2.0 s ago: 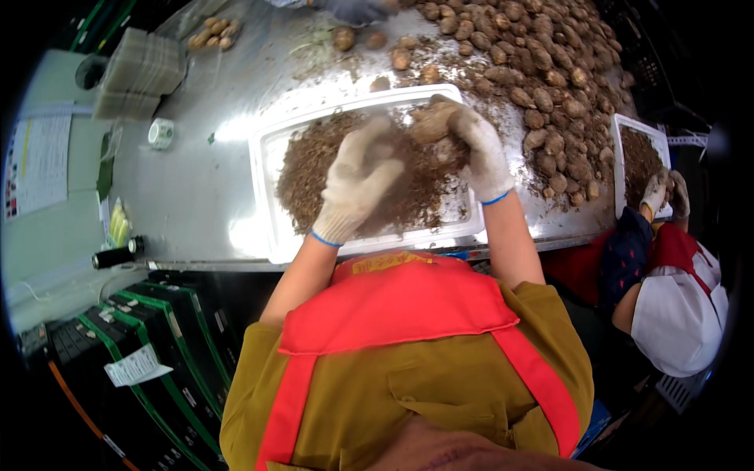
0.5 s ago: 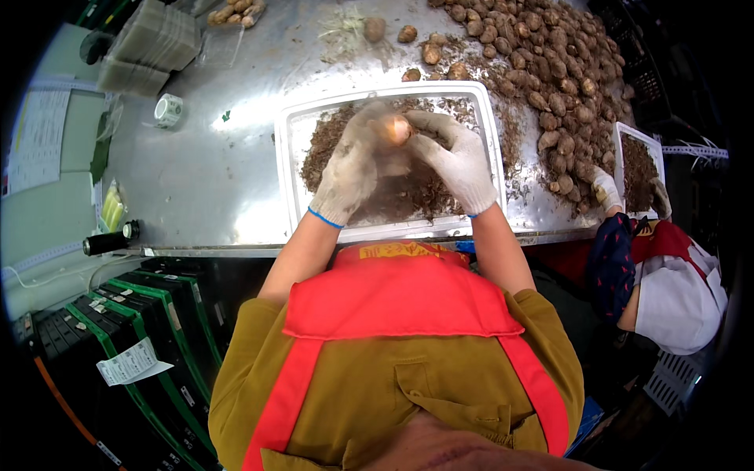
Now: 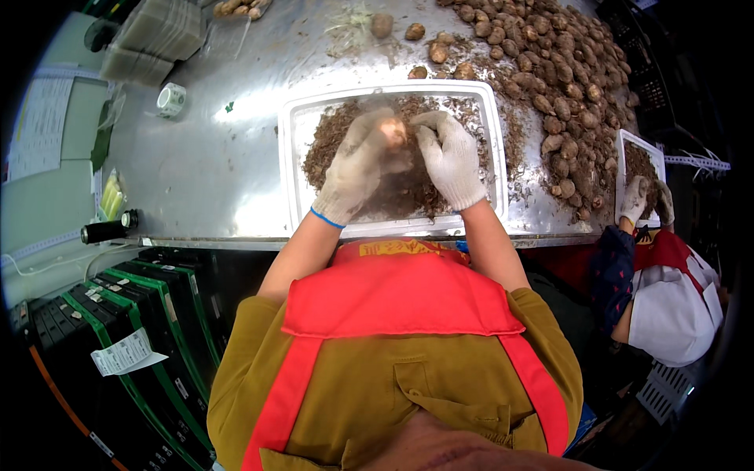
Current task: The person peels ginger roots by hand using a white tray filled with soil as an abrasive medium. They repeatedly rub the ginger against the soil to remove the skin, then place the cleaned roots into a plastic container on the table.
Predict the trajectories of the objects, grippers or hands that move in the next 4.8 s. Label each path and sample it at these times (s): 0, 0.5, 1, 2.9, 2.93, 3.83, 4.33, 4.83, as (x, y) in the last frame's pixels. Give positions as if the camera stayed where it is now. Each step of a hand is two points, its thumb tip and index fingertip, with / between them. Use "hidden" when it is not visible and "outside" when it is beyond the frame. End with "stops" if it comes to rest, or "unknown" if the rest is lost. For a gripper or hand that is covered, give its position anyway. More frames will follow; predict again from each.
large oblong brown root: (391, 133) (389, 132) (374, 124) (390, 145) stops
left hand: (380, 129)/(389, 112) (393, 130)/(386, 113) (354, 121)/(377, 106) (392, 178)/(378, 96) (392, 180)/(379, 96) (392, 180)/(387, 102) (386, 174)/(388, 100) (399, 175)/(398, 118)
right hand: (422, 130)/(417, 125) (408, 141)/(410, 127) (414, 143)/(417, 140) (419, 137)/(412, 127) (425, 132)/(417, 125) (431, 136)/(426, 131) (445, 135)/(436, 127) (445, 131)/(442, 125)

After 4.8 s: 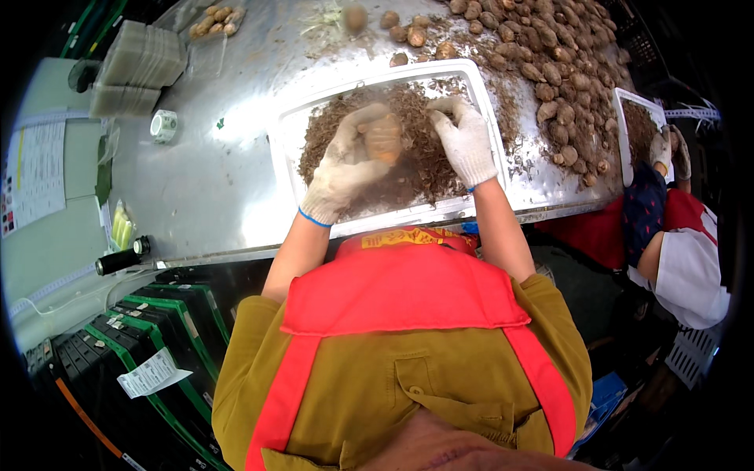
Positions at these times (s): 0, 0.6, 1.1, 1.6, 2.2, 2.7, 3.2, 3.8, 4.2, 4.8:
large oblong brown root: (382, 137) (386, 138) (393, 141) (390, 139) (385, 136) (388, 134) (386, 132) (387, 134) (409, 60) (373, 33)
left hand: (389, 165)/(381, 108) (381, 163)/(381, 103) (389, 164)/(390, 112) (384, 154)/(389, 112) (369, 137)/(393, 115) (353, 119)/(403, 131) (352, 118)/(397, 130) (352, 113)/(400, 129) (389, 139)/(405, 144) (372, 141)/(378, 139)
right hand: (432, 114)/(429, 108) (437, 112)/(429, 106) (436, 108)/(429, 108) (440, 114)/(428, 105) (439, 119)/(431, 110) (435, 111)/(426, 107) (428, 112)/(421, 109) (406, 141)/(412, 115) (415, 63)/(410, 78) (472, 107)/(474, 82)

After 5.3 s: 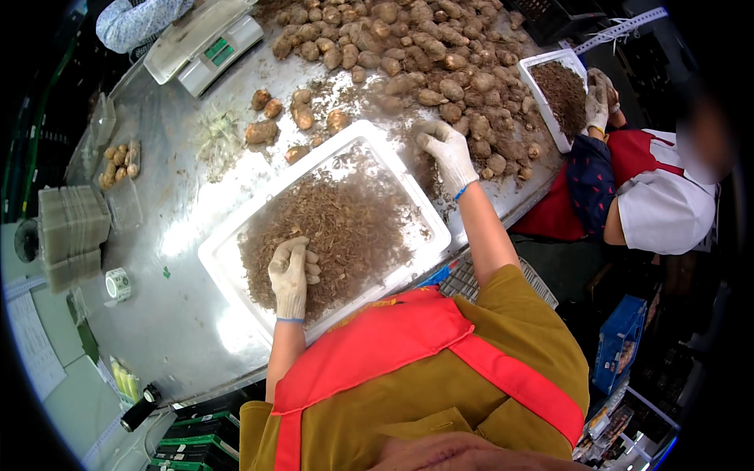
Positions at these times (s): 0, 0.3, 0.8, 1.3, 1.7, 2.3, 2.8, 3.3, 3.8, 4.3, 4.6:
small brown root: hidden hidden (399, 108) (329, 216) (309, 250) (286, 250) (314, 256) (318, 254) (316, 259) (317, 265) (314, 266)
left hand: (300, 244)/(305, 240) (301, 240)/(305, 239) (296, 239)/(300, 234) (314, 249)/(307, 221) (318, 266)/(300, 236) (294, 261)/(288, 235) (319, 268)/(309, 236) (326, 272)/(305, 239) (328, 278)/(312, 241) (331, 283)/(306, 237) (324, 278)/(307, 242)
right hand: (420, 138)/(414, 127) (415, 113)/(413, 107) (395, 107)/(398, 103) (339, 229)/(324, 199) (326, 256)/(316, 231) (342, 247)/(337, 241) (326, 261)/(314, 240) (332, 240)/(325, 235) (341, 223)/(331, 214) (333, 227)/(326, 225) (335, 265)/(319, 252)

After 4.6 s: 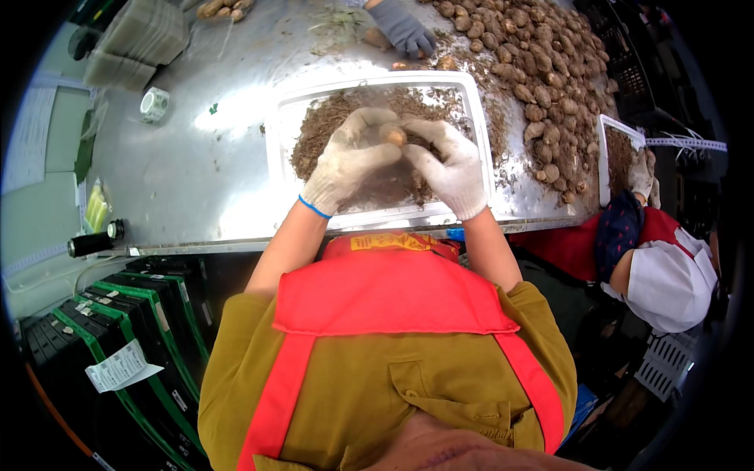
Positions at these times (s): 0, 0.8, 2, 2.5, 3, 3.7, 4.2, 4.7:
small brown root: (392, 137) (395, 142) (385, 117) (390, 116) (386, 128) (391, 132) stops
left hand: (396, 151)/(393, 120) (398, 151)/(400, 130) (387, 128)/(384, 114) (391, 134)/(381, 101) (384, 131)/(380, 110) (397, 148)/(385, 101) (395, 160)/(391, 100) (392, 148)/(391, 104)
right hand: (415, 142)/(408, 124) (414, 143)/(409, 128) (406, 158)/(402, 150) (408, 128)/(411, 119) (409, 134)/(411, 123) (428, 117)/(425, 112) (428, 113)/(429, 118) (426, 124)/(422, 112)

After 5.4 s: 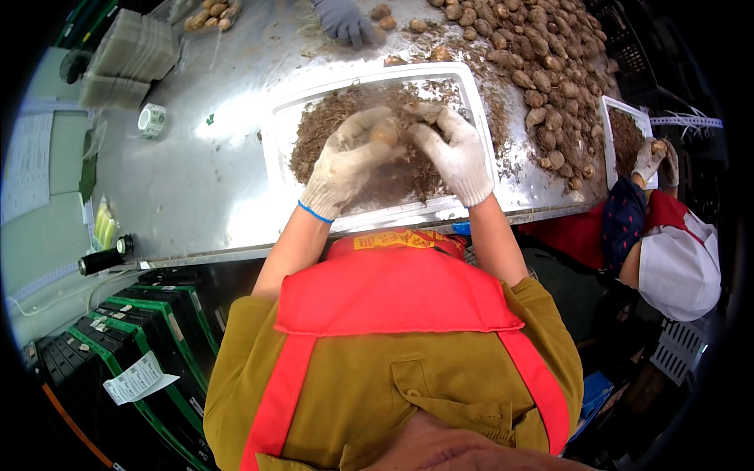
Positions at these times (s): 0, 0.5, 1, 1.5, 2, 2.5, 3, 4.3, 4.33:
small brown root: (385, 134) (387, 135) (387, 135) (392, 132) (386, 134) (383, 136) (379, 132) (401, 143) (402, 143)
left hand: (386, 148)/(388, 113) (394, 155)/(386, 114) (386, 140)/(388, 114) (373, 133)/(393, 117) (372, 132)/(390, 120) (367, 132)/(386, 123) (347, 118)/(397, 129) (391, 136)/(401, 117) (392, 139)/(402, 118)
right hand: (415, 130)/(413, 114) (409, 130)/(403, 116) (406, 141)/(402, 118) (423, 126)/(426, 125) (403, 134)/(405, 128) (409, 134)/(407, 128) (418, 132)/(411, 125) (411, 147)/(395, 135) (412, 149)/(396, 139)

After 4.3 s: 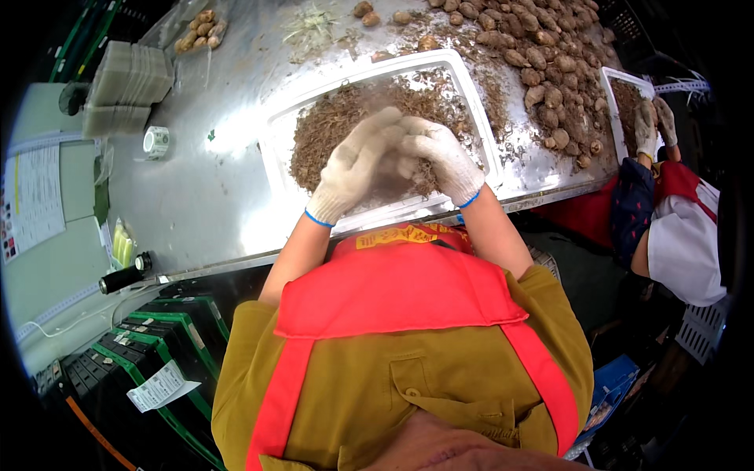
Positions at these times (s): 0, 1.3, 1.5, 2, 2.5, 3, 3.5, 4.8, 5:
small brown root: (392, 139) (395, 140) (394, 139) (395, 132) (450, 138) (602, 35) hidden hidden hidden
left hand: (381, 136)/(390, 113) (384, 135)/(395, 118) (381, 126)/(396, 120) (372, 123)/(383, 109) (353, 134)/(342, 111) (353, 135)/(344, 113) (346, 137)/(337, 113) (347, 131)/(341, 108) (351, 132)/(344, 108)
right hand: (403, 143)/(387, 135) (404, 146)/(389, 137) (406, 141)/(398, 131) (399, 140)/(394, 116) (454, 145)/(447, 129) (615, 22)/(607, 14) (469, 129)/(476, 107) (477, 121)/(484, 110) (480, 123)/(486, 112)

